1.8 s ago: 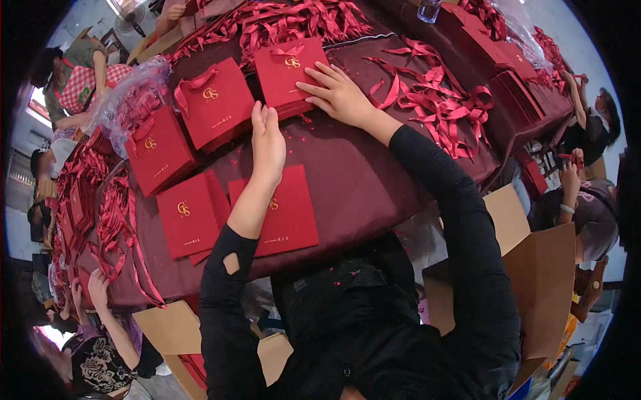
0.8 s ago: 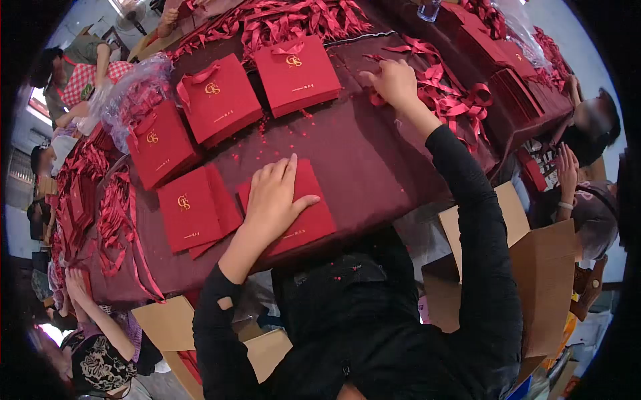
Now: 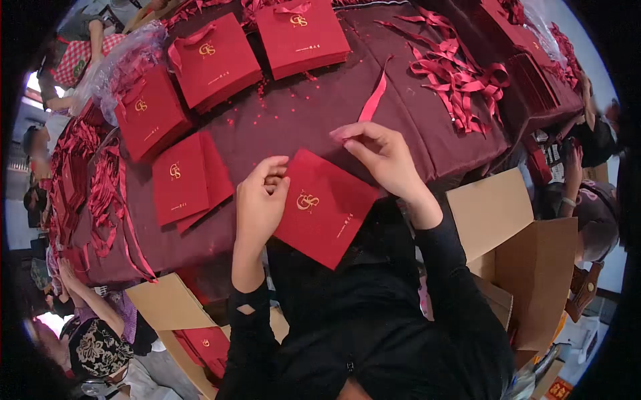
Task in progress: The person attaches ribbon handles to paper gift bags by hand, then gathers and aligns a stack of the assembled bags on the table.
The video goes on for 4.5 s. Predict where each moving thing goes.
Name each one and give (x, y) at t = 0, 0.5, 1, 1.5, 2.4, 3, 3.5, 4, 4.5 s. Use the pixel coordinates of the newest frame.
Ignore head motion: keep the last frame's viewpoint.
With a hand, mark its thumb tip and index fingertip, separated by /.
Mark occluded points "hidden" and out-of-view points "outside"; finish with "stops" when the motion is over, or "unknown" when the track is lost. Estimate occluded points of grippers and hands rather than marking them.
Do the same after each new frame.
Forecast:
red paper gift bag with gold logo: (322, 207) (317, 213) (329, 211) (338, 206) (334, 199) (330, 197) (328, 198) (328, 197) (319, 176)
red satin ribbon: (374, 100) (359, 133) (363, 142) (363, 139) (375, 137) (361, 131) stops
left hand: (286, 178)/(283, 158) (289, 177)/(286, 165) (306, 184)/(303, 168) (306, 178)/(303, 160) (253, 155)/(259, 154) (230, 264)/(239, 232) (259, 267)/(268, 233) (310, 271)/(323, 240) (357, 221)/(355, 181)
right hand: (347, 141)/(339, 137) (319, 185)/(327, 179) (321, 185)/(328, 181) (319, 179)/(322, 171) (321, 169)/(340, 162) stops

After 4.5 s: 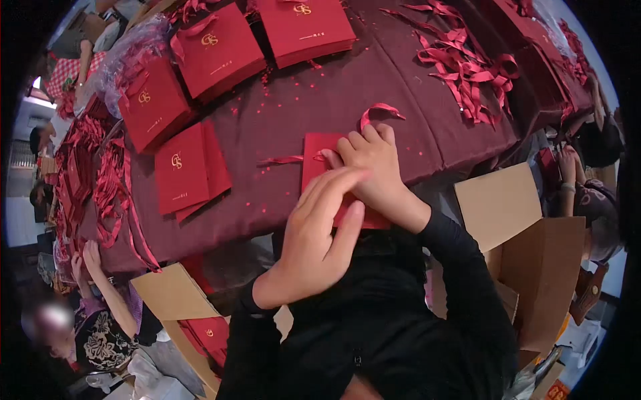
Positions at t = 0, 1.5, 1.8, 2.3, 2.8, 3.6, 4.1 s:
red paper gift bag with gold logo: (322, 165) (340, 182) (341, 182) (352, 171) (350, 168) (347, 158) (346, 161)
red satin ribbon: (367, 115) (344, 126) (343, 130) (333, 183) (317, 187) (316, 179) (324, 156)
left hand: (359, 211)/(358, 169) (307, 206)/(301, 192) (299, 208)/(300, 197) (301, 204)/(300, 200) (301, 201)/(298, 200) (305, 197)/(303, 197) (306, 194)/(306, 196)
right hand: (328, 154)/(346, 152) (384, 140)/(362, 150) (369, 167)/(352, 171) (328, 216)/(324, 208) (325, 211)/(325, 201) (329, 197)/(331, 192) (329, 195)/(329, 193)

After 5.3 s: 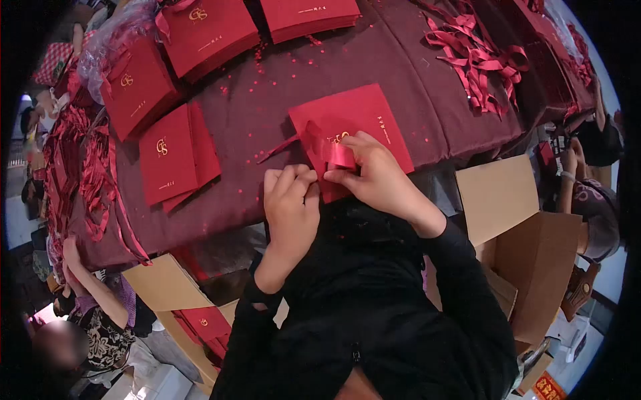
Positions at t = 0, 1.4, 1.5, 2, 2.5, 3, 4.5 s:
red paper gift bag with gold logo: (351, 128) (341, 153) (350, 186) (331, 150) (322, 163) (317, 168) (332, 185)
red satin ribbon: (330, 153) (253, 168) (240, 173) (235, 141) stops
red satin ribbon: hidden hidden hidden hidden (347, 84) (379, 57) (415, 120)
left hand: (311, 185)/(312, 173) (198, 186)/(195, 180) (185, 183)/(183, 175) (312, 139)/(286, 124) (303, 151)/(267, 130) (284, 150)/(268, 135) (289, 149)/(283, 140)
right hand: (330, 175)/(334, 150) (369, 193)/(343, 165) (379, 158)/(388, 131) (439, 49)/(430, 36) (360, 69)/(350, 51) (375, 120)/(355, 118) (302, 142)/(308, 138)

